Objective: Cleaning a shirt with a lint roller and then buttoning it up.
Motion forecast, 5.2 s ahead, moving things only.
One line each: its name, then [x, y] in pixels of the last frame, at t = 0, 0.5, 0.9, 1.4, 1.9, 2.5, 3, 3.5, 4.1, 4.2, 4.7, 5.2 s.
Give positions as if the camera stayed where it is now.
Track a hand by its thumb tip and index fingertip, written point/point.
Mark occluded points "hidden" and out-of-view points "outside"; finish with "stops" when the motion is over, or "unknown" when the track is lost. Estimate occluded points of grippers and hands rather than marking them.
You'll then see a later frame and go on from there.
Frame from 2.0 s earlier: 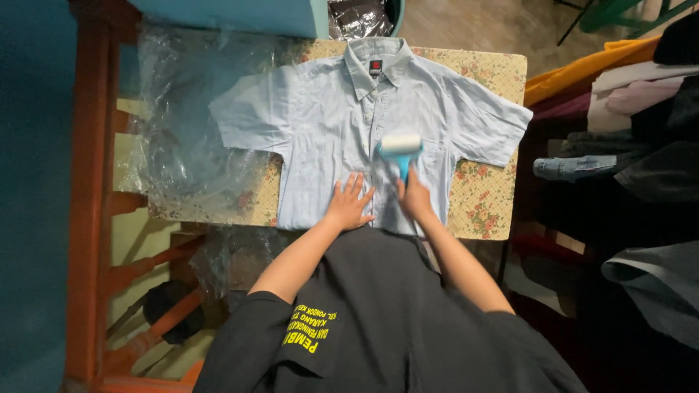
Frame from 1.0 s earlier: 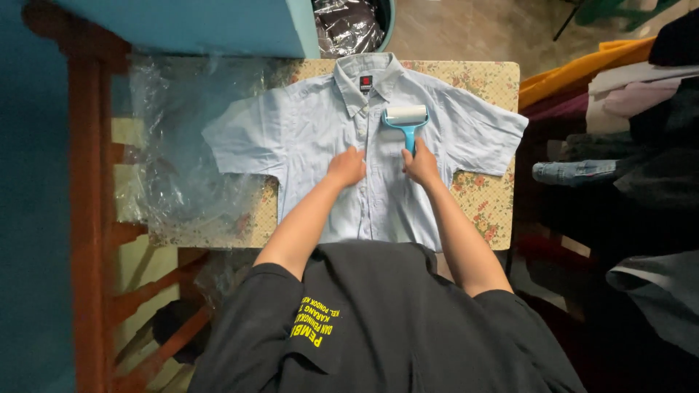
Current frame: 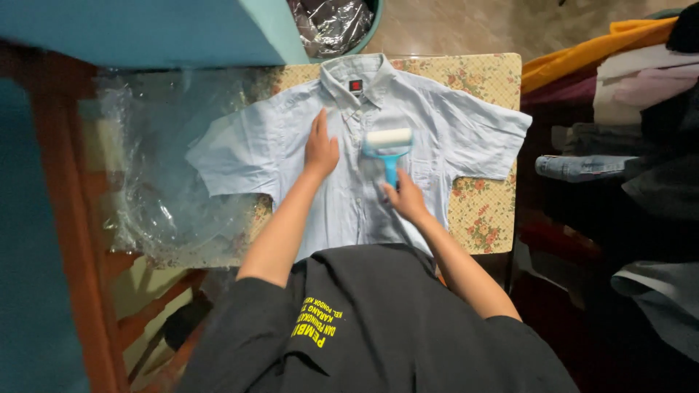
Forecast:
blue-handled lint roller: [389, 151] [334, 127] [318, 168] [323, 88] [302, 145] [306, 192] [325, 124] [399, 111] [354, 110] [338, 140] [343, 134] [329, 126]
left hand: [332, 138]/[324, 110] [320, 243]/[304, 196] [325, 241]/[306, 193] [321, 240]/[307, 196] [322, 245]/[307, 202] [324, 244]/[309, 200] [323, 243]/[311, 199] [375, 231]/[381, 201] [377, 233]/[380, 204] [378, 234]/[379, 207] [345, 234]/[336, 208] [327, 253]/[312, 220]
right hand: [385, 185]/[392, 175] [329, 152]/[342, 146] [317, 200]/[327, 187] [306, 116]/[318, 104] [304, 171]/[313, 167] [306, 219]/[317, 214] [320, 159]/[330, 146] [398, 138]/[403, 134] [358, 145]/[367, 143] [343, 169]/[352, 164] [350, 169]/[359, 161] [325, 153]/[337, 148]

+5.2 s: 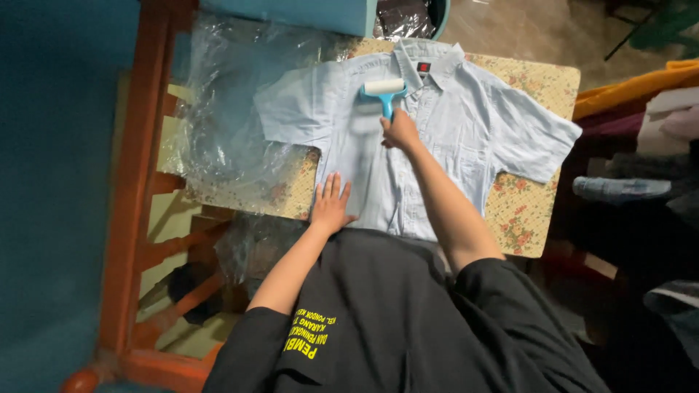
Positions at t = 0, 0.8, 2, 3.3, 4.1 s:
blue-handled lint roller: [386, 97] [422, 139] [467, 178] [379, 156] [342, 169]
left hand: [355, 219]/[348, 184] [371, 225]/[389, 198] [392, 232]/[401, 218] [349, 228]/[339, 187] [344, 234]/[336, 197]
right hand: [377, 121]/[387, 121] [417, 169]/[426, 169] [463, 204]/[469, 204] [358, 183]/[371, 186] [339, 191]/[346, 193]

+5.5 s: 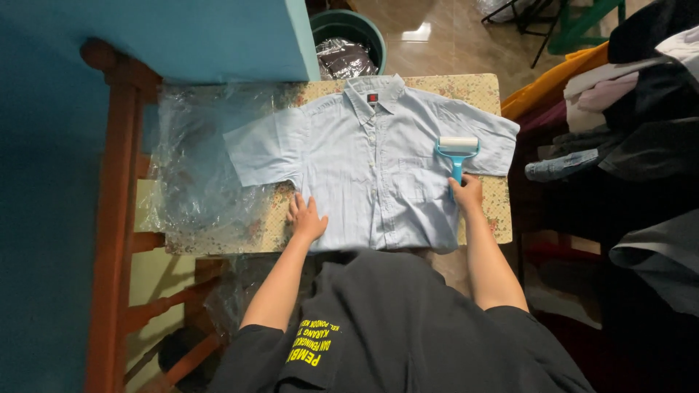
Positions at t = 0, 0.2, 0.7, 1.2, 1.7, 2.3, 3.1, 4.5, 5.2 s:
blue-handled lint roller: [458, 156] [472, 155] [498, 161] [351, 173] [344, 135] [320, 118] [315, 153] [425, 174] [390, 131]
light blue short-sleeved shirt: [376, 168] [390, 167] [406, 170] [408, 168] [408, 168] [408, 168] [408, 168] [377, 166] [346, 170]
left hand: [327, 218]/[311, 200] [338, 219]/[324, 200] [346, 221]/[336, 201] [342, 222]/[336, 193] [341, 225]/[335, 194] [339, 223]/[334, 192] [339, 225]/[335, 196] [290, 154]/[289, 153] [344, 189]/[331, 167]
right hand: [447, 178]/[454, 176] [463, 177]/[469, 175] [483, 184]/[491, 184] [355, 193]/[364, 196] [349, 157]/[360, 158] [318, 137]/[330, 142] [320, 177]/[331, 177] [421, 194]/[422, 201] [386, 151]/[392, 155]

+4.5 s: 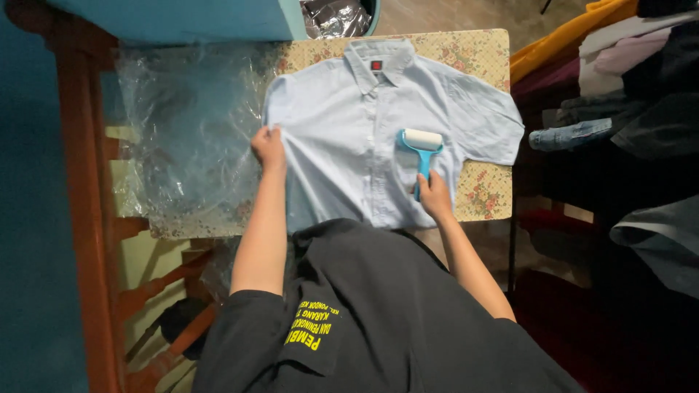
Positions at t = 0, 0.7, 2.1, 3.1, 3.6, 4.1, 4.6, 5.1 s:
blue-handled lint roller: [424, 152] [385, 102] [422, 155] [463, 120] [427, 143] [439, 109] [413, 104] [405, 154]
light blue short-sleeved shirt: [371, 140] [338, 148] stops
left hand: [276, 129]/[275, 127] [336, 169]/[321, 145] [378, 182]/[386, 167] [396, 187]/[409, 162] [371, 192]/[367, 166] [357, 202]/[345, 175] [357, 209]/[355, 181] [357, 223]/[349, 188]
right hand: [419, 174]/[420, 181] [381, 125]/[388, 128] [427, 178]/[431, 179] [462, 143]/[468, 144] [426, 168]/[434, 169] [438, 133]/[446, 138] [410, 122]/[420, 126] [408, 182]/[417, 178]

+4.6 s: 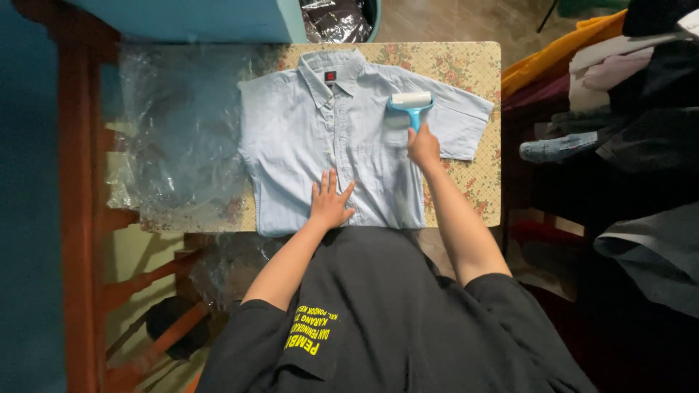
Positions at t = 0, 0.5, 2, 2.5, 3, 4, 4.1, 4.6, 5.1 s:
blue-handled lint roller: [413, 110] [404, 159] [349, 84] [414, 123] stops
light blue short-sleeved shirt: [335, 147] [335, 147] [335, 147] [348, 150] [349, 147] [349, 153] [352, 154] stops
left hand: [353, 211]/[353, 183] [354, 225]/[347, 189] [337, 176]/[332, 160] [344, 127]/[342, 114] [342, 113]/[345, 111] [353, 112]/[353, 111] [354, 113]/[354, 112] [356, 112]/[357, 112] [359, 117]/[360, 116]
right hand: [409, 128]/[419, 132] [406, 186]/[415, 183] [356, 110]/[365, 110] [384, 132]/[383, 114] [351, 103]/[358, 103] [353, 111]/[357, 112] stops

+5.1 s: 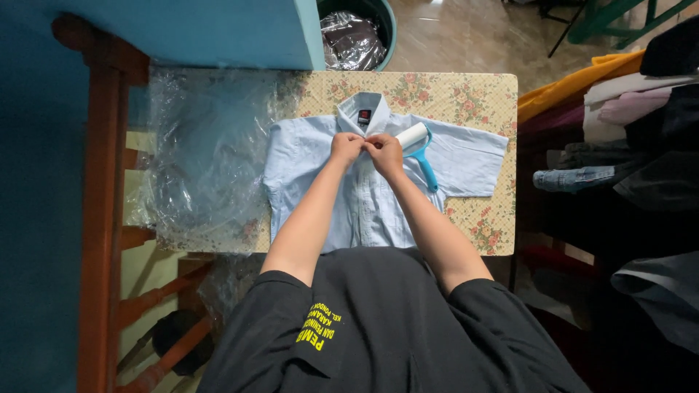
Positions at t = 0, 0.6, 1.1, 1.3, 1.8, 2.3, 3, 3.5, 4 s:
left hand: [365, 143]/[366, 141] [367, 144]/[367, 140] [367, 143]/[368, 140] [367, 142]/[368, 139] [369, 141]/[370, 138] [367, 140]/[369, 137] [367, 139]/[362, 134] [363, 141]/[361, 136] [364, 135]/[361, 127]
right hand: [363, 142]/[364, 139] [364, 144]/[366, 139] [375, 141]/[376, 140] [374, 145]/[376, 143] [371, 141]/[374, 140] [369, 143]/[368, 141] [368, 144]/[371, 141] [364, 143]/[369, 141] [377, 138]/[377, 142]

